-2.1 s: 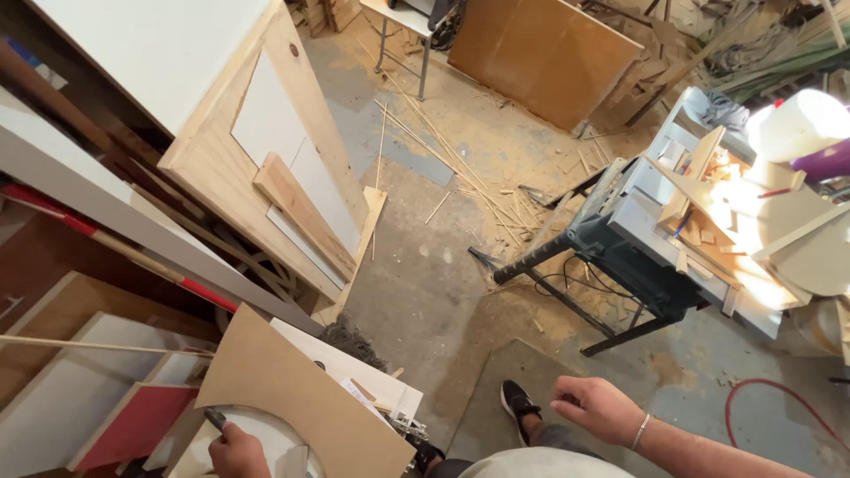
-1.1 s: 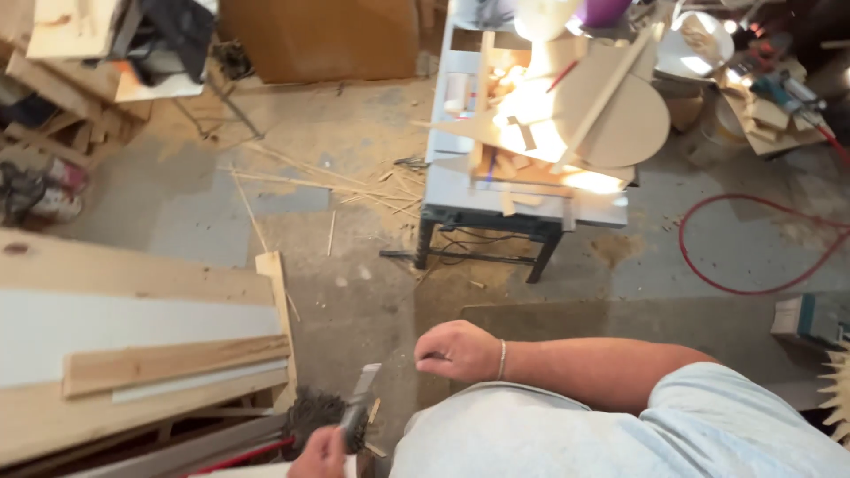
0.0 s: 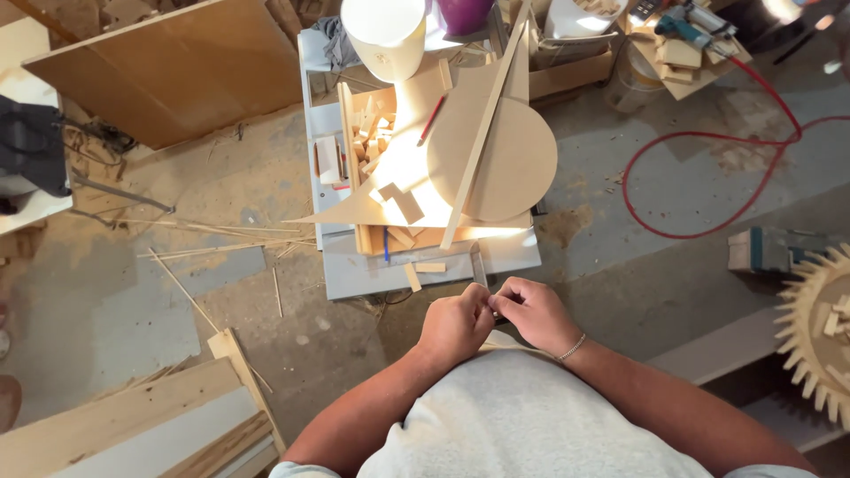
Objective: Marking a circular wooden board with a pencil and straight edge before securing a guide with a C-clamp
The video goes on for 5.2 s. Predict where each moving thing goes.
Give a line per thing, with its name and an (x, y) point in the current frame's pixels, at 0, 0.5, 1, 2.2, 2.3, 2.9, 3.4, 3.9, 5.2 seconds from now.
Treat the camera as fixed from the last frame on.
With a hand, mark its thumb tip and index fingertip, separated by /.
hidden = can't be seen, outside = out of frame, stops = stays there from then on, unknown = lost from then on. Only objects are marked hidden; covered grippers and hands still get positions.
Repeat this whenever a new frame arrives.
metal C-clamp: (497, 313) (613, 245) (591, 204) (493, 111) (482, 111) (472, 122) (473, 122) (474, 114) (472, 97)
long thin wooden strip: (489, 117) (489, 117) (489, 117) (519, 55) (519, 55) (515, 67) (517, 63) (517, 70) (511, 65)
left hand: (488, 309)/(484, 305) (595, 232)/(591, 224) (475, 210)/(475, 208) (516, 152)/(514, 149) (514, 149)/(514, 147) (565, 213)/(558, 214) (544, 197)/(540, 196) (500, 196)/(503, 196) (500, 178)/(499, 180)
right hand: (492, 301)/(495, 306) (586, 245)/(566, 253) (600, 195)/(597, 197) (503, 103)/(502, 107) (492, 105)/(488, 108) (484, 114)/(482, 118) (483, 116)/(482, 121) (484, 109)/(482, 113) (484, 92)/(483, 96)

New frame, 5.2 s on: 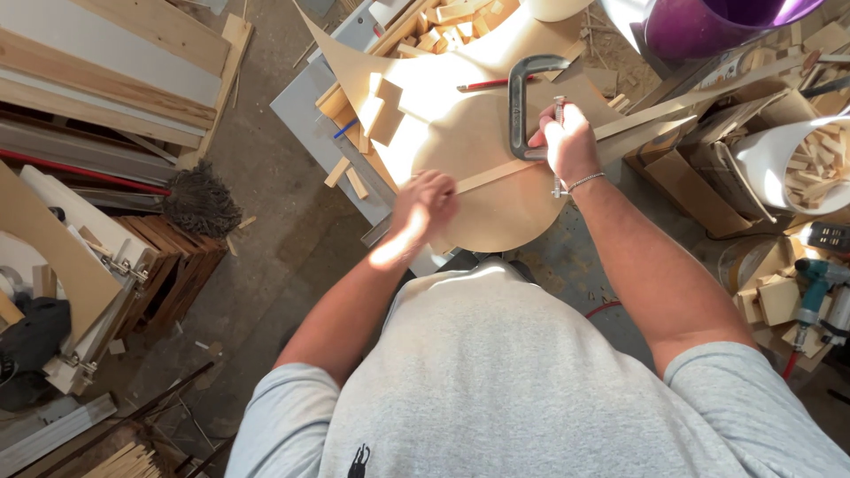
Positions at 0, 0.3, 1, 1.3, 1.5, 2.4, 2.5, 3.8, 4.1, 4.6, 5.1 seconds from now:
metal C-clamp: (534, 110) (534, 113) (551, 167) (532, 242) (556, 265) (603, 225) (597, 211) (555, 184) (553, 184) (553, 181) (555, 177)
long thin wooden strip: (611, 129) (611, 132) (611, 128) (602, 134) (601, 134) (594, 136) (597, 136) (597, 140) (593, 142) stops
left hand: (453, 198)/(449, 198) (490, 181)/(488, 180) (486, 180)/(484, 181) (488, 180)/(484, 181) (488, 180)/(484, 180) (484, 180)/(485, 182) (486, 181)/(489, 180) (499, 182)/(496, 183) (501, 182)/(497, 182) (469, 169)/(465, 166) (489, 182)/(484, 183)
right hand: (547, 121)/(543, 122) (549, 125)/(544, 127) (543, 194)/(543, 201) (547, 268)/(548, 276) (573, 300)/(579, 309) (654, 253)/(633, 274) (649, 234)/(620, 257) (558, 192)/(553, 212) (552, 187)/(556, 211) (553, 184)/(557, 207) (557, 180)/(560, 203)

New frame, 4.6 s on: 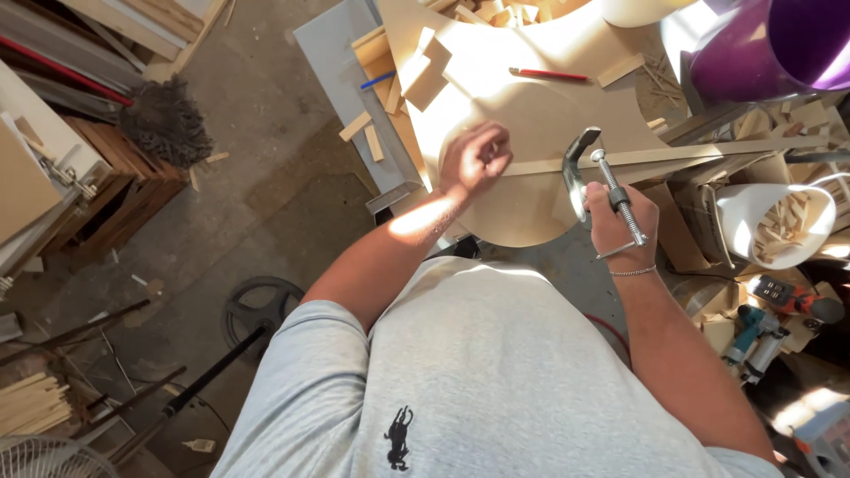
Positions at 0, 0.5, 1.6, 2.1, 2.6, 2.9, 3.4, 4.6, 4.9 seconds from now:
metal C-clamp: (592, 185) (597, 181) (593, 185) (591, 192) (576, 198) (565, 197) (560, 202) (546, 204) (547, 206)
left hand: (510, 152)/(507, 148) (521, 170)/(517, 170) (519, 170)/(517, 171) stops
right hand: (592, 187)/(589, 211) (598, 184)/(594, 208) (592, 192)/(593, 207) (577, 211)/(583, 207) (567, 216)/(569, 220) (554, 216)/(561, 226) (549, 220)/(557, 231) (542, 221)/(550, 229) (539, 222)/(548, 231)

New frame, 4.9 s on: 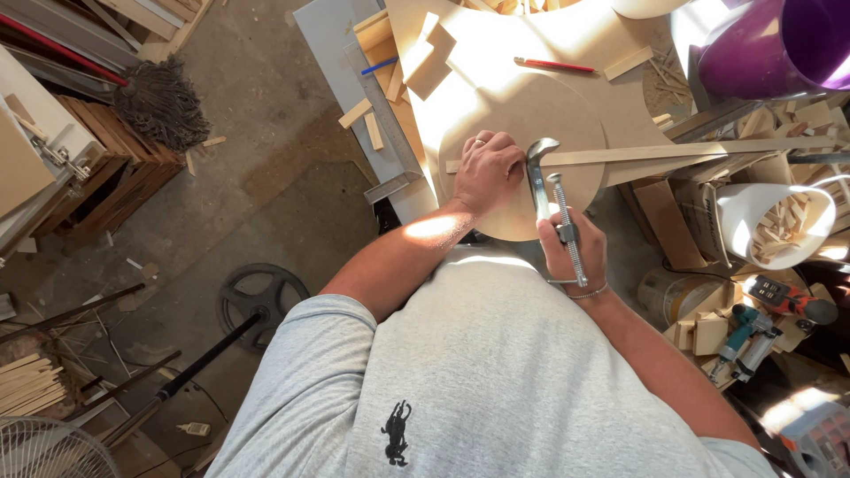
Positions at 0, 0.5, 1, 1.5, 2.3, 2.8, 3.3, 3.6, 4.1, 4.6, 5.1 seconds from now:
metal C-clamp: (551, 203) (550, 201) (583, 198) (580, 193) (575, 197) (563, 201) (499, 220) (484, 218) (484, 225) (479, 223) (520, 221)
long thin wooden strip: (645, 151) (644, 150) (647, 150) (652, 150) (645, 150) (629, 148) (584, 167) (570, 168) (569, 169) (567, 171) (579, 170)
left hand: (519, 168)/(516, 167) (520, 165)/(516, 168) (499, 169)/(500, 159) (509, 155)/(508, 150) (493, 172)/(500, 164) (444, 193)/(444, 185) (429, 202)/(414, 209) (425, 205)/(408, 213) (423, 204)/(405, 216) (421, 205)/(403, 219) (433, 204)/(414, 209)
right hand: (543, 220)/(551, 228) (544, 219)/(554, 228) (570, 214)/(574, 232) (569, 208)/(572, 223) (563, 214)/(570, 230) (554, 217)/(561, 229) (502, 239)/(510, 242) (488, 240)/(498, 244) (483, 243)/(496, 249) (484, 240)/(495, 243) (519, 239)/(527, 246)

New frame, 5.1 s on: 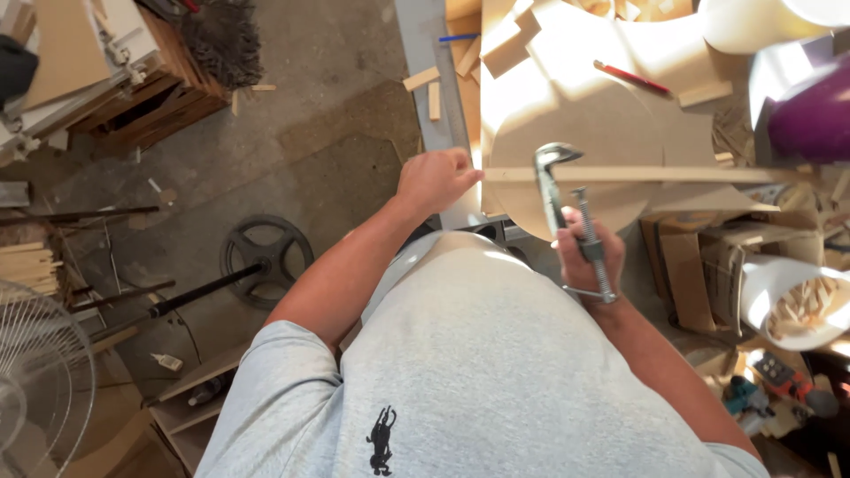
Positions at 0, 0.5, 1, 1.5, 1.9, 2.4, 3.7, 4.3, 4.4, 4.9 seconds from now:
metal C-clamp: (566, 212) (646, 203) (644, 214) (645, 203) (644, 203) (639, 206) (607, 193) (611, 190) (605, 192) (605, 195)
long thin wooden strip: (640, 174) (690, 153) (692, 175) (685, 179) stops
left hand: (482, 175)/(461, 178) (552, 143)/(539, 142) (549, 154)/(564, 142) (543, 160)/(551, 154) stops
right hand: (560, 229)/(566, 240) (633, 212)/(634, 227) (632, 224)/(630, 240) (630, 215)/(630, 230) (632, 216)/(631, 228) (629, 221)/(630, 230) (596, 209)/(602, 222) (600, 205)/(603, 215) (597, 207)/(602, 219) (597, 211)/(600, 224)

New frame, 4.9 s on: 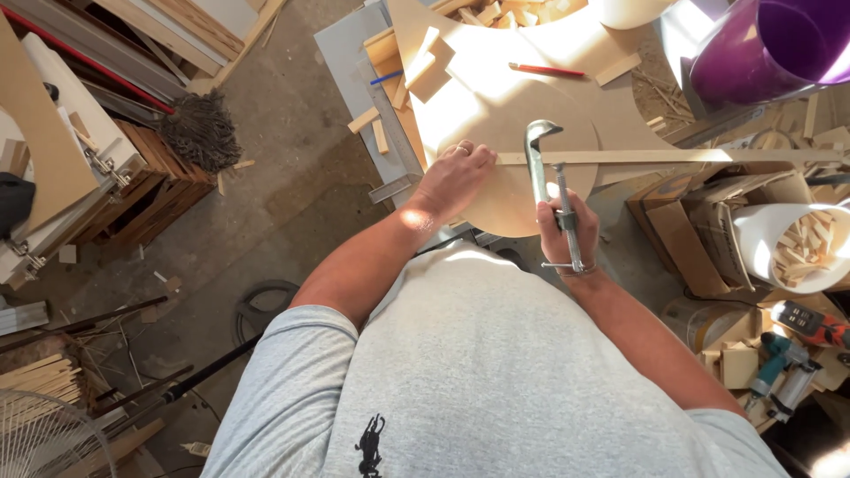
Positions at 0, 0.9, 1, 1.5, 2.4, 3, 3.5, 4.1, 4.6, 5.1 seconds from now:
metal C-clamp: (549, 187) (561, 192) (560, 201) (532, 223) (280, 220) (137, 171) (98, 165) (46, 156) stops
long thin wooden strip: (645, 155) (655, 158) (649, 159) (599, 226) stops
red pencil: (547, 70) (547, 70) (547, 70) (547, 70) (547, 70) (547, 70) (547, 70) (547, 70) (552, 99) (565, 179)
left hand: (485, 169)/(490, 161) (494, 174)/(493, 168) (508, 173)/(501, 170) (486, 177)/(487, 182) (252, 199)/(271, 214) (147, 177)/(129, 180) unknown
right hand: (546, 204)/(552, 215) (553, 207)/(561, 220) (555, 216)/(564, 230) (522, 235)/(527, 252) (312, 228)/(303, 219) (303, 220)/(313, 220) (278, 211)/(293, 212) (541, 140)/(551, 144) (564, 116)/(560, 100) (557, 200)/(570, 173)

